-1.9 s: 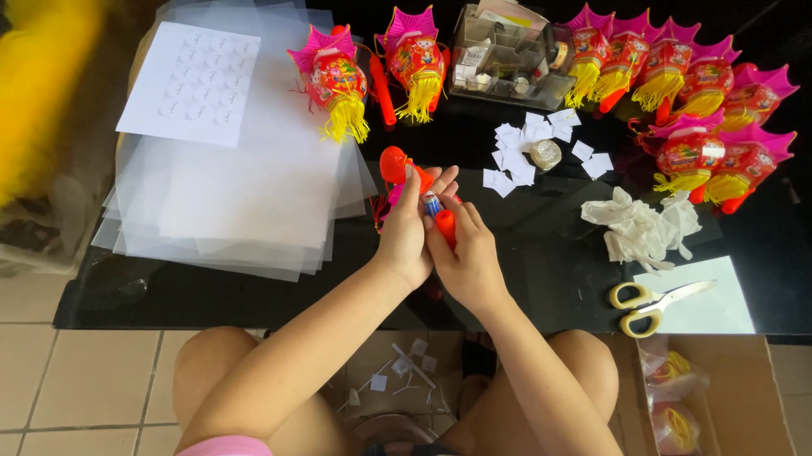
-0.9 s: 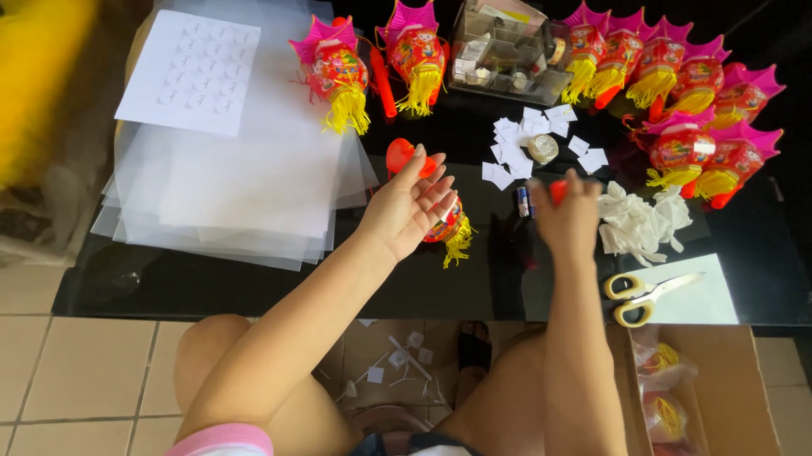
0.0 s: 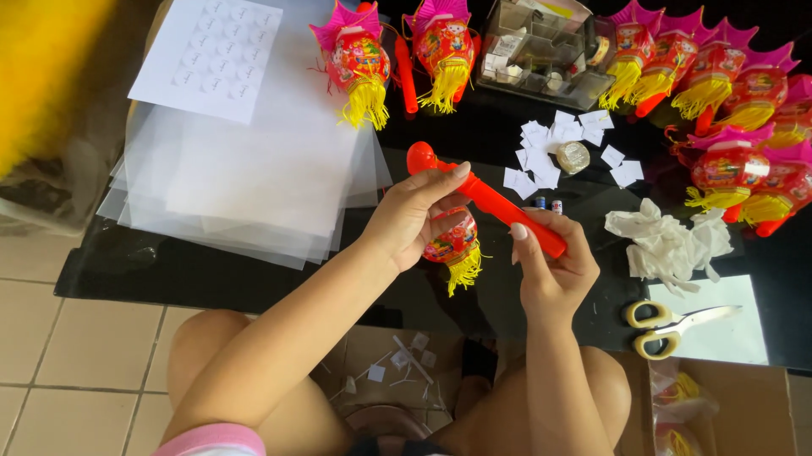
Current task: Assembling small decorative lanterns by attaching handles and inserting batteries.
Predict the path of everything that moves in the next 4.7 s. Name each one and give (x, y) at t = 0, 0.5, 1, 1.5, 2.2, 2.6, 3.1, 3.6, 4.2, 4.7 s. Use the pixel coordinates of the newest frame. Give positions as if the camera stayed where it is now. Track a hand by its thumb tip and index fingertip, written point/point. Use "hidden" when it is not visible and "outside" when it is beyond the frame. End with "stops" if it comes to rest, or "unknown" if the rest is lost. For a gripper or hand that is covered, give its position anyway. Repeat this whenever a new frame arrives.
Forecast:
red lantern with pink roof and yellow tassel: (449, 236) (449, 236) (449, 236) (449, 236) (449, 236) (449, 236) (449, 236) (445, 285) (411, 292) (343, 71)
red plastic handle tube: (510, 213) (490, 214) (490, 216) (503, 223) (492, 222) (491, 222) (502, 235) (567, 302) (482, 223) (393, 73)
left hand: (466, 164)/(452, 182) (472, 181)/(467, 177) (466, 170)/(455, 186) (466, 181)/(463, 169) (467, 176)/(465, 160) (467, 181)/(464, 165) (489, 217)/(492, 182) (416, 390)/(353, 237) (444, 331)/(442, 267) (388, 52)/(343, 53)
right hand: (517, 225)/(531, 215) (528, 229)/(504, 225) (497, 238)/(509, 219) (494, 246)/(531, 227) (474, 255)/(519, 229) (476, 252)/(519, 224) (535, 238)/(495, 262) (633, 334)/(554, 329) (493, 243)/(471, 251) (385, 94)/(383, 103)

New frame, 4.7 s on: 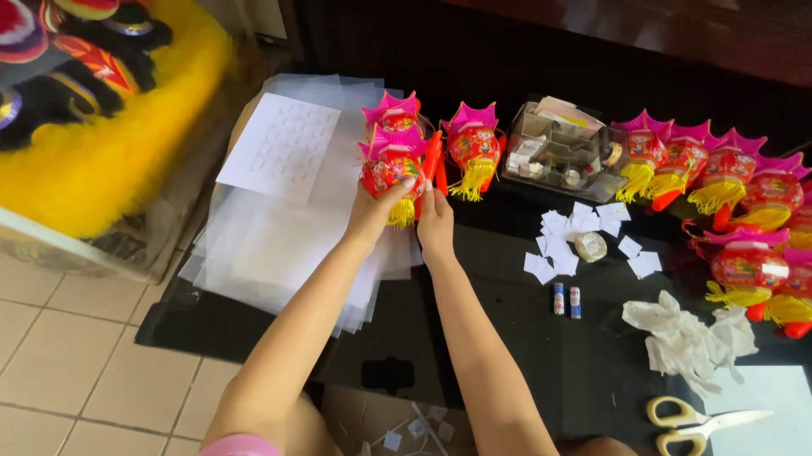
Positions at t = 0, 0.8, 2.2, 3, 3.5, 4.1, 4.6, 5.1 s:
red lantern with pink roof and yellow tassel: (392, 171) (373, 179) (385, 177) (395, 174) stops
red plastic handle tube: (431, 165) (404, 193) (417, 194) stops
red lantern with pink roof and yellow tassel: (749, 269) (749, 269) (749, 269) (754, 248) (775, 248) (555, 315) (487, 314) (511, 324)
red plastic handle tube: (755, 312) (755, 312) (755, 312) hidden hidden hidden (444, 245) (456, 247)
crumpled white wipe: (693, 341) (693, 341) (693, 341) (693, 341) (693, 341) (693, 341) (693, 330) (672, 397)
red lantern with pink roof and red handle: (396, 123) (396, 123) (423, 117) stops
left hand: (431, 167)/(393, 157) (397, 196)/(340, 164) (426, 107)/(414, 87) (409, 196)/(372, 149) (365, 273)/(311, 220) (554, 374)/(542, 296) (482, 323)/(501, 286) (517, 355)/(518, 304)
right hand: (424, 185)/(421, 189) (413, 189)/(421, 203) (451, 153)/(455, 124) (712, 231)/(779, 224) (740, 249)/outside (530, 357)/(655, 328) (653, 296)/(709, 293) (778, 348)/(728, 385)

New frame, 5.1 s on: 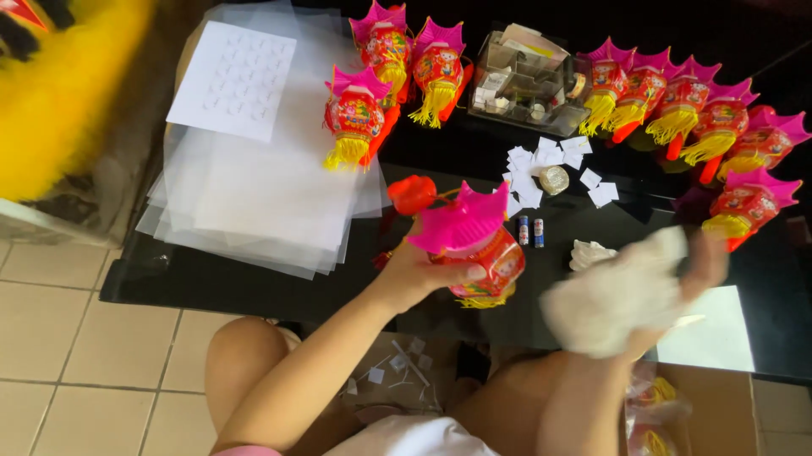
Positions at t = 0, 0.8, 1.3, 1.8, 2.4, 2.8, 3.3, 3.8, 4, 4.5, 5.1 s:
red lantern with pink roof and yellow tassel: (476, 251) (503, 275) (492, 257) (487, 248) (469, 253) (467, 260) (474, 260) (482, 247) (474, 257) (484, 273) (500, 268)
red plastic handle tube: (431, 189) (457, 192) (549, 238) (550, 227) (548, 232) (548, 236) (563, 233) (560, 296) (553, 291) (546, 317) (421, 317)
crumpled white wipe: (615, 298) (568, 275) (514, 307) (524, 269) (523, 263) (518, 274) (518, 280) (489, 307) (505, 314) (532, 306) (566, 278)
left hand: (480, 275)/(481, 230) (483, 266)/(499, 243) (454, 219)/(467, 216) (455, 228)/(466, 229) (470, 258)/(463, 223) (458, 249)/(461, 226) (454, 249)/(469, 225) (467, 283)/(474, 228) (462, 298)/(473, 236) (462, 300)/(477, 256) (469, 276)/(488, 235)
right hand: (707, 244)/(663, 281) (537, 280)/(550, 247) (501, 276)/(520, 253) (525, 257)/(525, 241) (509, 261)/(515, 243) (486, 275)/(496, 258) (509, 273)/(512, 254) (496, 272)/(501, 252) (487, 280)/(492, 258) (502, 293)/(509, 265) (537, 286)/(551, 249)

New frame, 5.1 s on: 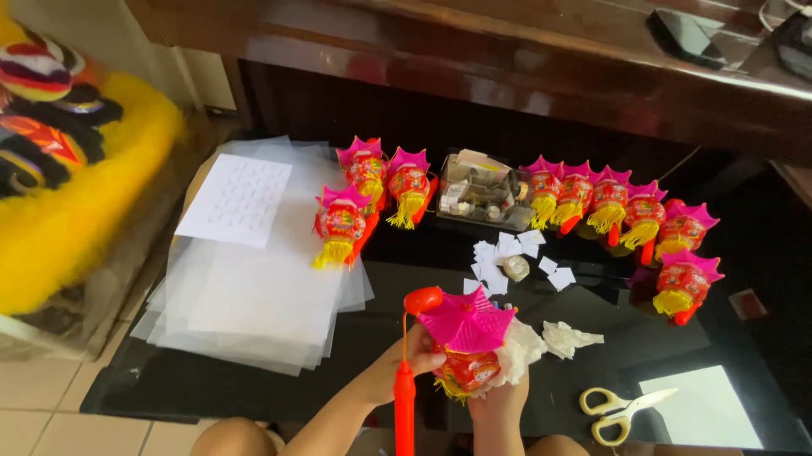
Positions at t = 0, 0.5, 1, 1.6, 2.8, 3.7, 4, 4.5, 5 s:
red lantern with pink roof and yellow tassel: (466, 348) (447, 340) (445, 333) (441, 337) (441, 364) (428, 355) (430, 349) (437, 331) (452, 328)
red plastic handle tube: (405, 412) (335, 375) (390, 305) (391, 288) (389, 321) (383, 310) (380, 306) (375, 300) (417, 328)
crumpled white wipe: (518, 352) (496, 347) (545, 355) (481, 364) (480, 322) (463, 320) (487, 338) (479, 363) (551, 329)
left hand: (443, 361)/(458, 322) (459, 386)/(456, 323) (462, 387)/(446, 313) (450, 384)/(432, 312) (445, 398)/(438, 327) (444, 407)/(425, 300) (445, 401)/(418, 295) (451, 378)/(420, 313) (442, 349)/(429, 290)
right hand: (495, 360)/(504, 328) (483, 362)/(495, 326) (544, 365)/(549, 333) (484, 376)/(477, 365) (495, 328)/(470, 308) (480, 337)/(459, 326) (504, 317)/(492, 342) (482, 347)/(468, 341) (546, 320)/(550, 307)

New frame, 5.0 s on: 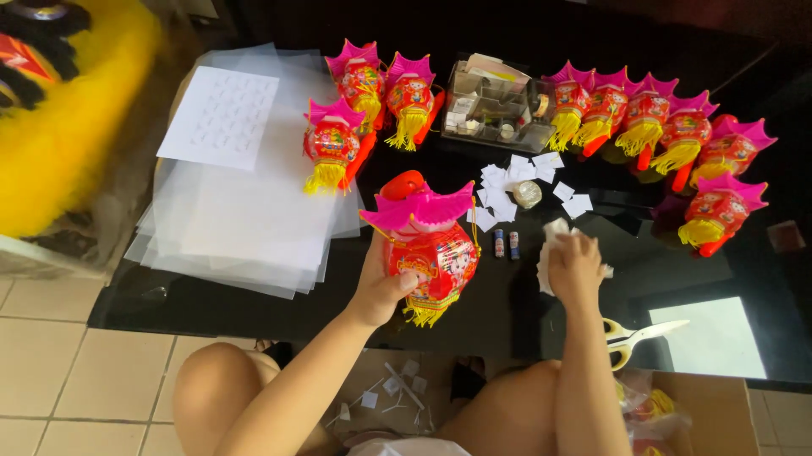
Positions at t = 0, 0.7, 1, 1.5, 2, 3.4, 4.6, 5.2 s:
red lantern with pink roof and yellow tassel: (429, 253) (400, 305) (361, 232) (385, 264) (367, 269) stops
red plastic handle tube: (405, 254) (460, 288) (479, 300) (472, 279) (458, 286) (449, 258) (449, 257) (468, 240)
crumpled white wipe: (558, 257) (610, 256) stops
left hand: (426, 276)/(417, 214) (362, 278)/(420, 248) (325, 220)/(380, 227) (356, 259)/(360, 252) (445, 241)/(451, 228) (422, 217)/(431, 206) (415, 214)/(427, 205) (420, 233)/(416, 228)
right hand: (554, 248)/(560, 235) (440, 309)/(436, 246) (461, 272)/(453, 236) (459, 283)/(455, 243) (466, 267)/(440, 273) (455, 271)/(454, 271) (459, 274)/(465, 258) (474, 260)/(467, 251)

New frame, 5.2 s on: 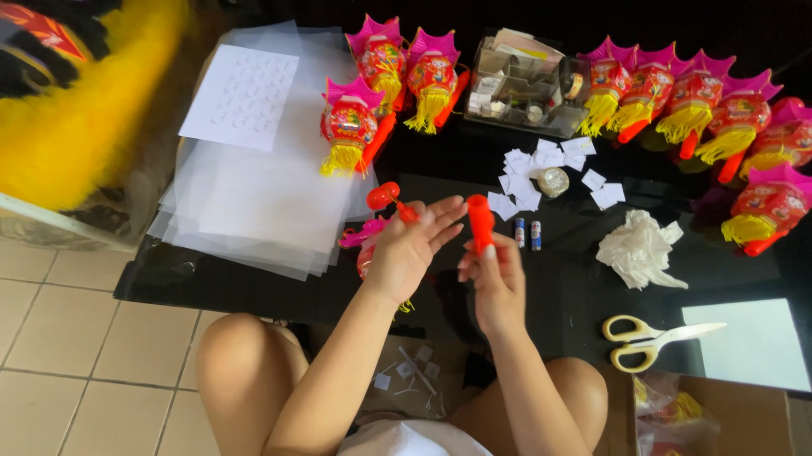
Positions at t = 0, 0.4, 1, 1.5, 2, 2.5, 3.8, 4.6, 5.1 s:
blue and white AA battery: (519, 232) (519, 232) (507, 227) (523, 271) (495, 290) (487, 282) hidden hidden hidden
blue and white AA battery: (535, 234) (535, 234) (535, 234) (535, 234) (535, 234) (535, 234) (509, 283) (496, 269) (488, 260)
red plastic handle tube: (482, 228) (448, 239) (447, 279) (448, 290) (453, 285) (455, 280) (445, 310) (449, 303) (468, 288)
left hand: (431, 219)/(427, 213) (451, 251)/(418, 233) (448, 296)/(417, 272) (446, 304)/(414, 286) (451, 301)/(418, 282) (457, 295)/(424, 279) (443, 324)/(411, 305) (443, 314)/(414, 293) (448, 284)/(438, 283)
right hand: (488, 249)/(481, 239) (460, 251)/(457, 243) (511, 235)/(519, 241) (537, 277)/(530, 260) (511, 295)/(515, 276) (490, 287)/(495, 284) (514, 291)/(518, 259) (459, 322)/(461, 309) (479, 287)/(483, 260)

